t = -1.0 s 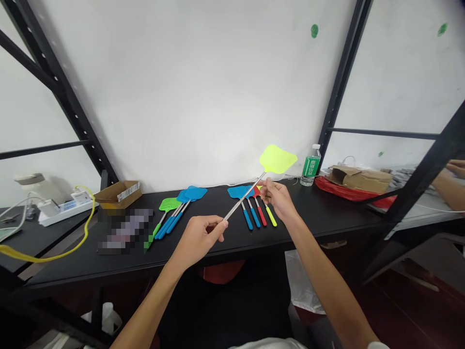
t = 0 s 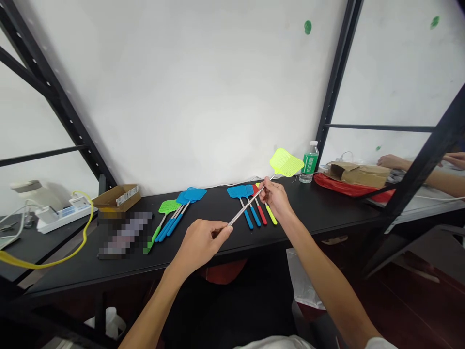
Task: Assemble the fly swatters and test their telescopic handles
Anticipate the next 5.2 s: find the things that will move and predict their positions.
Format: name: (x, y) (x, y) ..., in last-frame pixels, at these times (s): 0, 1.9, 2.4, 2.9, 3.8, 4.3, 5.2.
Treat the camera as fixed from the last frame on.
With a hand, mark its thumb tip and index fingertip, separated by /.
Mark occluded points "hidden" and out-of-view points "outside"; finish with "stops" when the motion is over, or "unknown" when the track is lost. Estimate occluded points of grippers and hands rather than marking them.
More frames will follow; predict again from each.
neon yellow telescopic fly swatter: (254, 199) (228, 202) (235, 198) (235, 197) (234, 195) (201, 178) (198, 198)
right hand: (266, 176)/(260, 188) (304, 170)/(299, 180) (311, 171)/(305, 180) (309, 173)/(303, 179) (308, 173)/(302, 177) (294, 173)/(291, 176) (306, 170)/(293, 172)

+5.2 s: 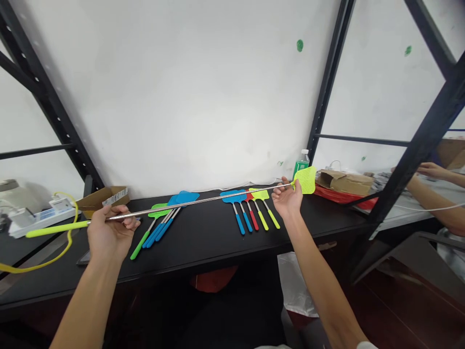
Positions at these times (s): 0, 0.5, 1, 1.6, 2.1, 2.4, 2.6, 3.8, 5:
neon yellow telescopic fly swatter: (190, 203) (192, 203) (193, 203) (195, 208) (202, 210) (207, 209) (212, 209) (218, 208) (256, 206)
left hand: (115, 207)/(122, 211) (124, 209)/(124, 209) (124, 207)/(124, 207) (95, 212)/(103, 214) (88, 215)/(102, 220) (90, 215)/(104, 221) (95, 214)/(108, 222) (144, 210)/(155, 222) (197, 221)/(204, 233)
right hand: (297, 177)/(285, 179) (301, 179)/(284, 185) (302, 179)/(282, 182) (301, 188)/(293, 182) (313, 187)/(302, 180) (314, 188)/(304, 181) (315, 188)/(305, 180) (295, 187)/(285, 180) (310, 180)/(301, 173)

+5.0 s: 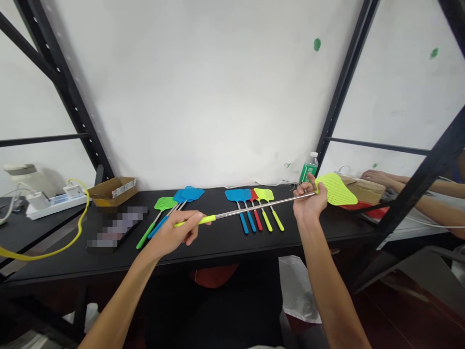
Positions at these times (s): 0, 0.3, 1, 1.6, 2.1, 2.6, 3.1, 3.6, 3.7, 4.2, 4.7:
neon yellow telescopic fly swatter: (263, 206) (272, 207) (266, 206) (262, 207) (264, 206) (273, 204) (263, 208) (241, 196) (230, 200) (216, 212) (206, 217)
left hand: (203, 216)/(210, 228) (221, 224)/(230, 236) (237, 230)/(240, 246) (236, 227)/(237, 245) (239, 230)/(240, 244) (243, 237)/(241, 242) (243, 245)/(234, 246) (233, 230)/(234, 247) (232, 229)/(232, 247) (229, 229)/(230, 245) (229, 231)/(230, 240)
right hand: (320, 183)/(311, 176) (314, 180)/(300, 176) (279, 185)/(262, 184) (272, 188)/(254, 188) (273, 185)/(253, 187) (280, 181)/(265, 182) (272, 183)/(258, 187) (231, 214)/(228, 212) (226, 222)/(225, 227) (225, 226)/(226, 233) (226, 225)/(225, 224)

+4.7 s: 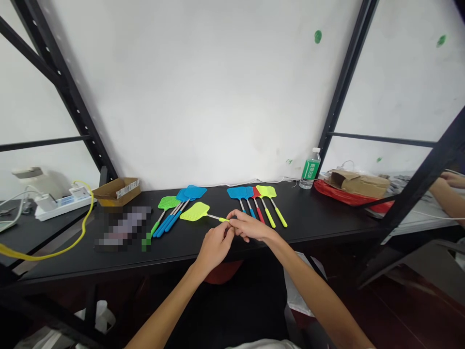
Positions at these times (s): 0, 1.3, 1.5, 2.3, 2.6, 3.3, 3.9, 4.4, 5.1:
neon yellow telescopic fly swatter: (209, 215) (233, 205) stops
left hand: (232, 228)/(233, 237) (240, 238)/(239, 247) (241, 239)/(239, 249) (242, 242)/(233, 257) stops
right hand: (229, 222)/(228, 221) (231, 224)/(227, 211) (232, 225)/(227, 214) (231, 231)/(229, 226) (233, 226)/(231, 220) (235, 225)/(234, 217) (249, 218)/(247, 216) (245, 230)/(242, 217) (245, 230)/(244, 221)

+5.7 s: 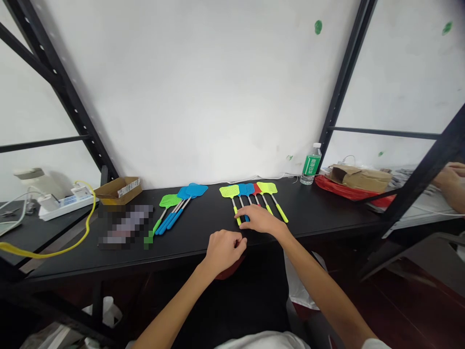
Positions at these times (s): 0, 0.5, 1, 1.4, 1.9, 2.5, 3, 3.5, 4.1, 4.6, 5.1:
left hand: (244, 238)/(236, 252) (244, 238)/(236, 252) (243, 238)/(236, 252) (243, 239)/(234, 252) (243, 239)/(234, 253) (243, 239)/(234, 253) (243, 239)/(234, 253) (243, 239)/(235, 253) (220, 225)/(214, 236) (211, 221)/(205, 231) (192, 214)/(192, 213)

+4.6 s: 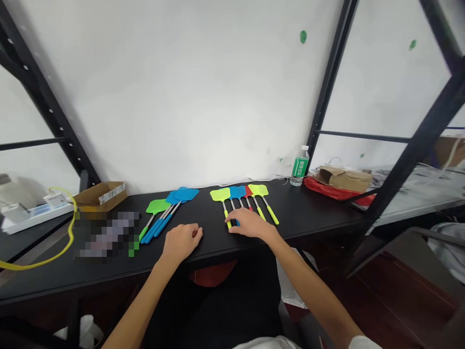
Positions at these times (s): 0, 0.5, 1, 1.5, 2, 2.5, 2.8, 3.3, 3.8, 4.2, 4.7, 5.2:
blue telescopic fly swatter: (174, 209) (177, 209) (198, 207) (225, 203) (235, 203) (228, 203) (232, 205) (230, 211) (235, 213) (245, 208) (236, 206) (236, 206)
left hand: (198, 228)/(192, 239) (178, 222)/(179, 220) unknown
right hand: (228, 231)/(223, 223) (233, 229)/(229, 221) (233, 229)/(230, 222) (231, 200)/(219, 202) (243, 187)/(236, 195) (231, 200)/(223, 202) (240, 196)/(233, 199) (235, 197)/(227, 200) (242, 190)/(236, 195) (266, 177)/(261, 182) (246, 186)/(235, 197) (249, 184)/(241, 199)

